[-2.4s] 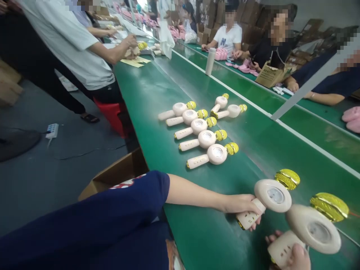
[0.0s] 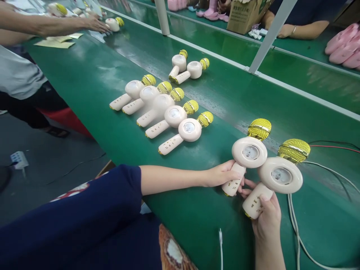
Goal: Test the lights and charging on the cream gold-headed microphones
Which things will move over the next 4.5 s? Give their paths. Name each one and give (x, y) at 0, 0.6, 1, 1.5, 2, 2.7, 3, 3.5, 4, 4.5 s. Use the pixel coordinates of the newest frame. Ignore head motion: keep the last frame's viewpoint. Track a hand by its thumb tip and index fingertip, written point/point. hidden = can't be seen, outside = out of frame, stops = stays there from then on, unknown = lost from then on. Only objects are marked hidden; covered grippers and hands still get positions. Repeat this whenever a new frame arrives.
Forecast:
cream gold-headed microphone: (248, 154) (248, 154) (248, 154) (248, 155) (248, 155) (251, 174) (253, 178) (250, 154) (257, 161) (261, 167)
cream gold-headed microphone: (279, 177) (279, 177) (279, 177) (280, 177) (279, 177) (306, 206) (299, 197) (297, 190) (310, 199) (302, 194)
left hand: (245, 177)/(243, 172) (245, 178)/(243, 172) (246, 177)/(242, 173) (245, 177)/(243, 173) (246, 177)/(243, 172) (226, 178)/(225, 197) (233, 195)/(233, 205) (240, 174)/(236, 163) (242, 178)/(232, 162) (243, 187)/(238, 168)
right hand: (258, 192)/(256, 183) (258, 192)/(257, 183) (259, 192)/(257, 183) (258, 191)/(257, 183) (258, 191)/(258, 184) (290, 235)/(271, 225) (284, 219)/(261, 209) (260, 198)/(288, 217) (262, 195)/(304, 223) (262, 199)/(295, 198)

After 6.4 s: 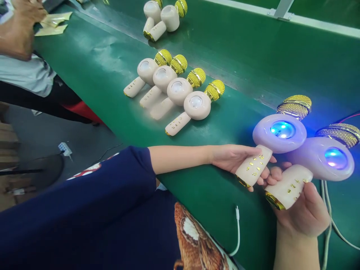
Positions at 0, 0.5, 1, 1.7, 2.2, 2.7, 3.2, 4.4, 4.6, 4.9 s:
cream gold-headed microphone: (278, 136) (272, 143) (277, 144) (248, 148) (165, 155) (194, 214) stops
cream gold-headed microphone: (321, 160) (312, 169) (304, 178) (307, 166) (285, 167) (226, 243) (225, 247) outside outside (222, 252)
left hand: (257, 149)/(275, 163) (266, 142)/(285, 165) (273, 148)/(285, 170) (217, 175)/(234, 175) (156, 194)/(174, 181) (180, 244)/(189, 236) (182, 241)/(192, 236) (184, 230)/(191, 237) (183, 232)/(191, 238) (183, 226)/(190, 240)

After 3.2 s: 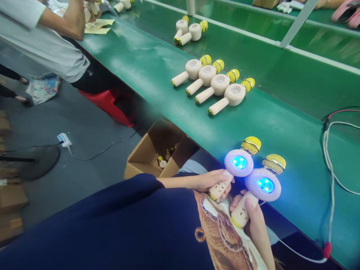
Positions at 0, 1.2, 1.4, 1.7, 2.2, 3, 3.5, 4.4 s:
cream gold-headed microphone: (262, 186) (313, 228) (302, 217) (262, 185) (261, 184) (261, 187) stops
left hand: (231, 179)/(233, 182) (230, 174)/(233, 183) (231, 174)/(233, 183) (231, 170)/(235, 182) (233, 172)/(234, 181) (232, 174)/(232, 182) (232, 176)/(232, 183) (231, 186)/(233, 182)
right hand: (246, 198)/(242, 194) (265, 219)/(267, 213) (258, 213)/(260, 209) (244, 197)/(242, 194) (245, 196)/(242, 192) (240, 196)/(240, 195) (241, 197)/(241, 194) (242, 201)/(239, 195)

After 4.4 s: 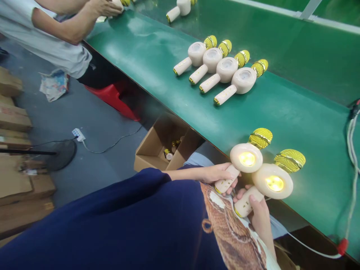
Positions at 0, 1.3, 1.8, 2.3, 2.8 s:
left hand: (239, 180)/(240, 176) (232, 198)/(237, 175) (236, 184)/(236, 175) (236, 178)/(237, 175) (237, 179)/(238, 175)
right hand: (249, 195)/(246, 189) (244, 214)/(246, 188) (248, 204)/(246, 189) (261, 203)/(249, 197) (256, 199)/(248, 192)

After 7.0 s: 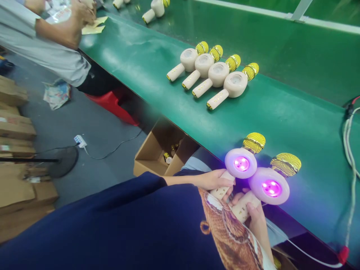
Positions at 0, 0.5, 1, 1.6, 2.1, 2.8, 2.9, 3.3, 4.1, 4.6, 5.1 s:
cream gold-headed microphone: (240, 165) (240, 165) (240, 165) (241, 164) (241, 164) (241, 164) (241, 164) (240, 164) (241, 161) (255, 153) (294, 113)
cream gold-headed microphone: hidden hidden (268, 187) (269, 186) (268, 187) (269, 186) (269, 185) (269, 185) (269, 183) (289, 176) (331, 136)

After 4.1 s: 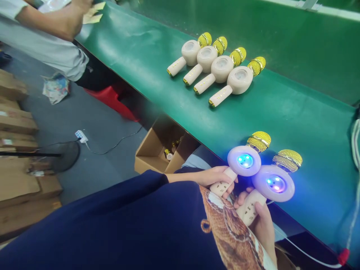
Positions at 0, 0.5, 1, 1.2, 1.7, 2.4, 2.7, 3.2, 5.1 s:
cream gold-headed microphone: (243, 162) (259, 154) (302, 112) (297, 115) (297, 114) (301, 115) (301, 115) (301, 116) (295, 113)
cream gold-headed microphone: (272, 184) (294, 179) (341, 138) (335, 139) (333, 137) (339, 138) (340, 138) (340, 138) hidden
left hand: (233, 182)/(237, 181) (248, 174)/(249, 173) (293, 134)/(292, 137) (291, 135)/(289, 138) (289, 134)/(287, 138) (290, 133)/(289, 139) (289, 133)/(289, 140) (287, 131)/(289, 140) (300, 137)/(309, 118)
right hand: (256, 203)/(249, 192) (277, 200)/(265, 188) (309, 155)/(299, 149) (309, 156)/(297, 151) (313, 154)/(299, 150) stops

